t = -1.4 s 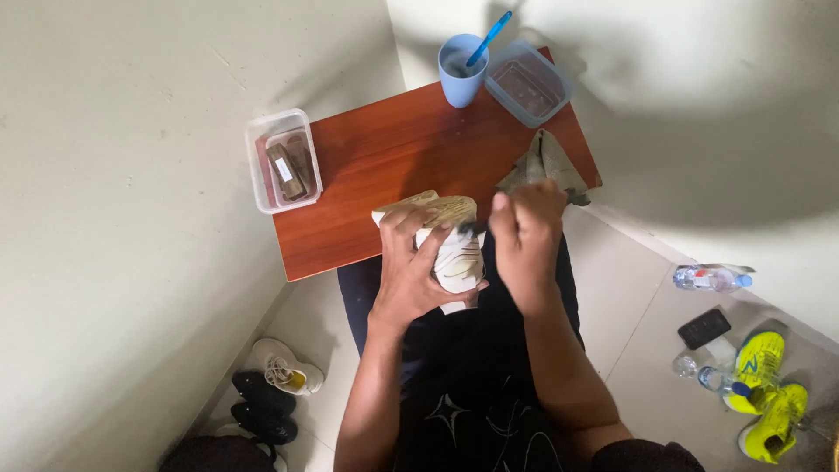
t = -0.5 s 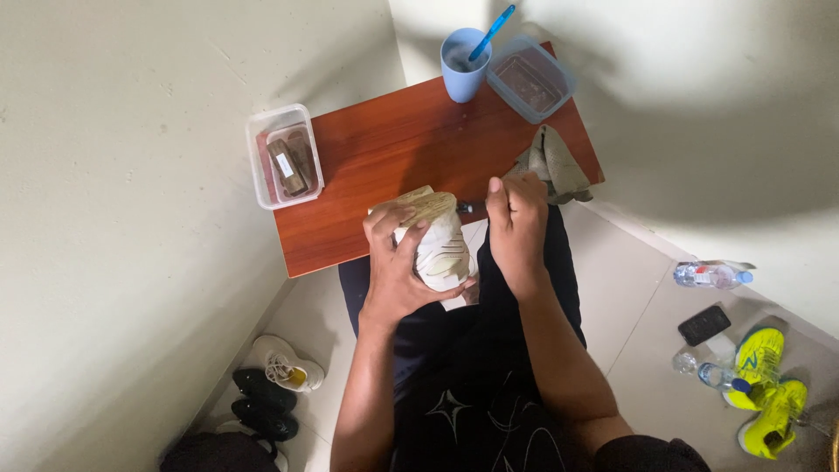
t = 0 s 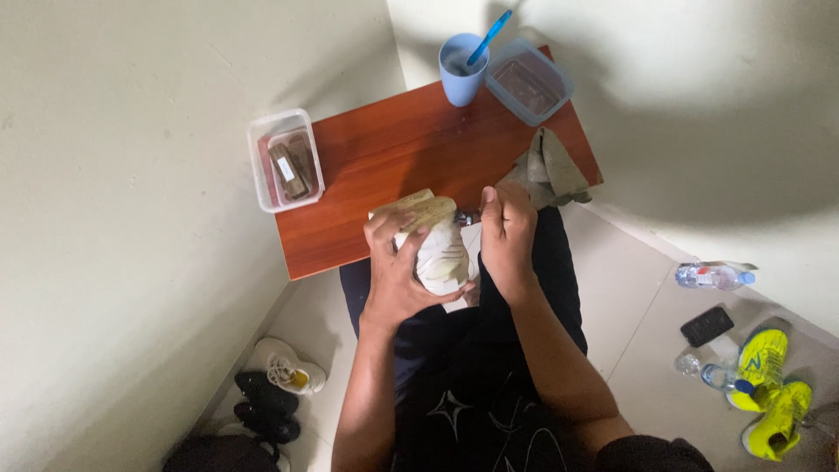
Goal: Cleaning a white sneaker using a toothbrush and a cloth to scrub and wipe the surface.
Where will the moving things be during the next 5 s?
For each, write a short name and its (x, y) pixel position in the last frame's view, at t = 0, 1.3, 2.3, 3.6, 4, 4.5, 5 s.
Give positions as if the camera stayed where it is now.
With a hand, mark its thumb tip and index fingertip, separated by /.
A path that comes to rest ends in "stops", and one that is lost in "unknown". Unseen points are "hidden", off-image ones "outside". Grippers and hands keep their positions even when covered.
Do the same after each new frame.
white sneaker: (435, 244) (445, 240) (438, 239) (426, 242) (431, 241) (406, 239) (414, 235)
black toothbrush: (476, 216) (480, 223) (470, 232) (471, 216) (463, 214) (437, 213) (449, 221)
left hand: (474, 282)/(433, 226) (484, 274)/(444, 218) (478, 273)/(435, 215) (464, 280)/(414, 224) (468, 279)/(422, 222) (451, 278)/(383, 215) (458, 271)/(397, 209)
right hand: (491, 185)/(485, 224) (485, 194)/(502, 228) (478, 200)/(487, 235) (481, 181)/(483, 222) (472, 173)/(474, 215) (440, 173)/(453, 218) (459, 177)/(461, 220)

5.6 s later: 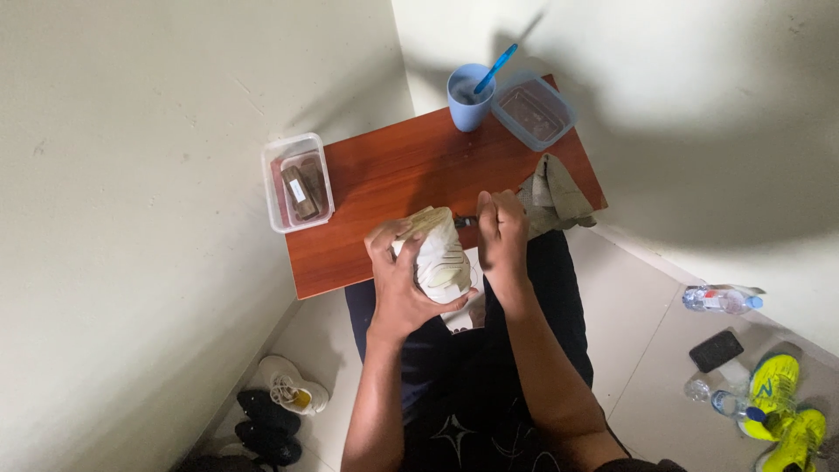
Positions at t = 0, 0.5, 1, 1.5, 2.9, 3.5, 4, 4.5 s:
black toothbrush: (473, 220) (481, 229) (477, 237) (477, 236) (479, 230) (479, 233) (470, 242) (472, 239)

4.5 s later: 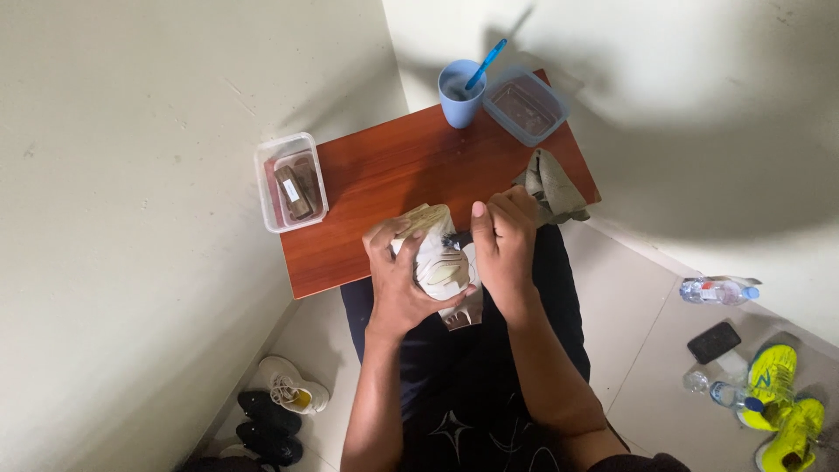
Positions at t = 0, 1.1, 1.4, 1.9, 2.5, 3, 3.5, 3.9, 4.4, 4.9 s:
black toothbrush: (465, 237) (458, 246) (472, 231) (475, 239) (482, 222) (473, 234) (465, 240) (473, 235) (469, 229) (467, 238)
left hand: (475, 287)/(427, 228) (477, 287)/(428, 232) (478, 287)/(433, 233) (488, 288)/(451, 232) (485, 285)/(442, 223) (481, 281)/(439, 219) (483, 291)/(444, 232) (482, 291)/(444, 233) (470, 290)/(421, 233) (473, 288)/(424, 226)
right hand: (474, 197)/(480, 239) (464, 208)/(476, 246) (483, 192)/(488, 237) (484, 198)/(495, 248) (500, 186)/(502, 233) (488, 195)/(484, 238) (475, 199)/(485, 244) (490, 191)/(491, 238) (480, 187)/(483, 234) (475, 196)/(478, 241)

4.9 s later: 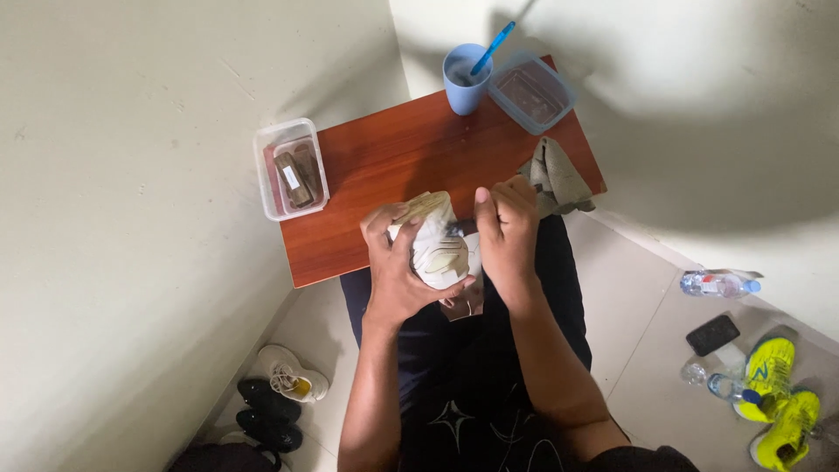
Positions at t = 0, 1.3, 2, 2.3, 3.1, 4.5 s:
white sneaker: (434, 241) (423, 241) (394, 222) (393, 199) (408, 216) (435, 233)
black toothbrush: (469, 227) (460, 230) (440, 232) (441, 246) (484, 235) (480, 258)
left hand: (474, 278)/(425, 215) (463, 278)/(409, 220) (415, 260)/(376, 188) (370, 225)/(378, 191) (440, 259)/(405, 199) (468, 281)/(447, 230)
right hand: (478, 184)/(481, 230) (468, 187)/(473, 235) (442, 212)/(447, 164) (440, 235)/(431, 189) (485, 197)/(496, 227) (479, 219)/(494, 248)

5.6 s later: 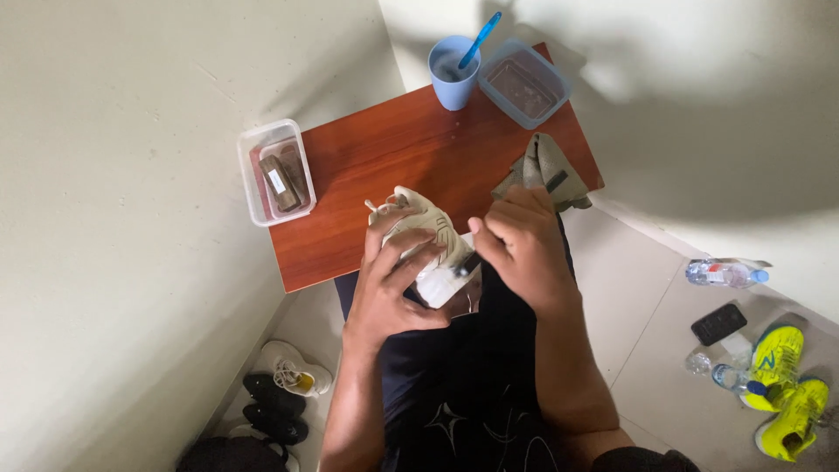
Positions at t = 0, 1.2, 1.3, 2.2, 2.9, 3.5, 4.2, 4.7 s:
white sneaker: (431, 246) (434, 243) (429, 243) (389, 185) (398, 220) (416, 225) (429, 226) (426, 232)
black toothbrush: (473, 260) (471, 269) (476, 241) (508, 80) (484, 59) (467, 215) (470, 256) (475, 220)
left hand: (462, 296)/(447, 250) (469, 299)/(457, 247) (461, 298)/(442, 241) (420, 229)/(400, 163) (432, 268)/(409, 211) (450, 274)/(433, 220) (463, 281)/(458, 230) (460, 285)/(446, 235)
right hand: (468, 214)/(492, 243) (460, 223)/(495, 257) (481, 204)/(494, 237) (471, 93)/(469, 86) (484, 57)/(484, 56) (458, 185)/(483, 216) (464, 217)/(493, 250) (475, 176)/(501, 222)

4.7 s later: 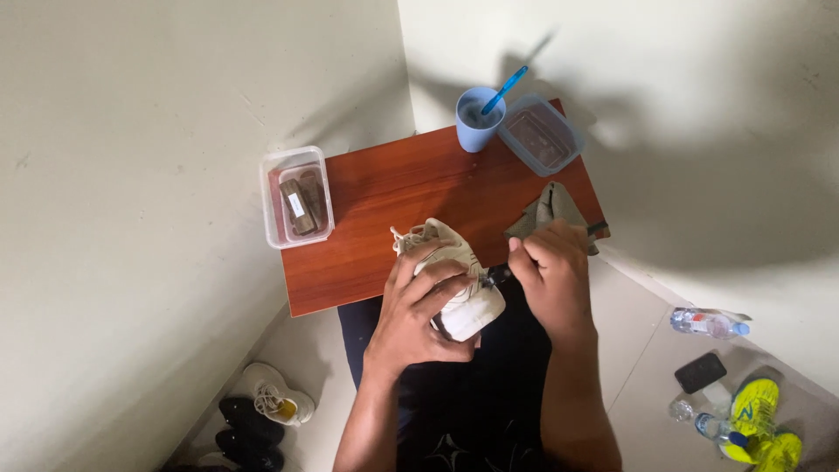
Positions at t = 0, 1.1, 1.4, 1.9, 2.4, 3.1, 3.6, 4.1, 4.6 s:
white sneaker: (454, 278) (452, 271) (447, 266) (455, 272) (442, 277) (433, 278) (430, 280) stops
black toothbrush: (505, 271) (502, 299) (493, 291) (492, 285) (490, 272) (478, 280) (469, 271) (470, 290) (475, 294)
left hand: (483, 331)/(475, 282) (485, 326)/(470, 271) (475, 318)/(461, 263) (487, 321)/(473, 276) (469, 327)/(454, 278) (452, 328)/(434, 282) stops
right hand: (508, 230)/(530, 275) (512, 259)/(525, 292) (502, 251)/(519, 295) (497, 239)/(511, 280) (491, 230)/(506, 274) (474, 235)/(489, 278) (472, 234)/(488, 276) (466, 242)/(490, 288) (467, 249)/(491, 295)

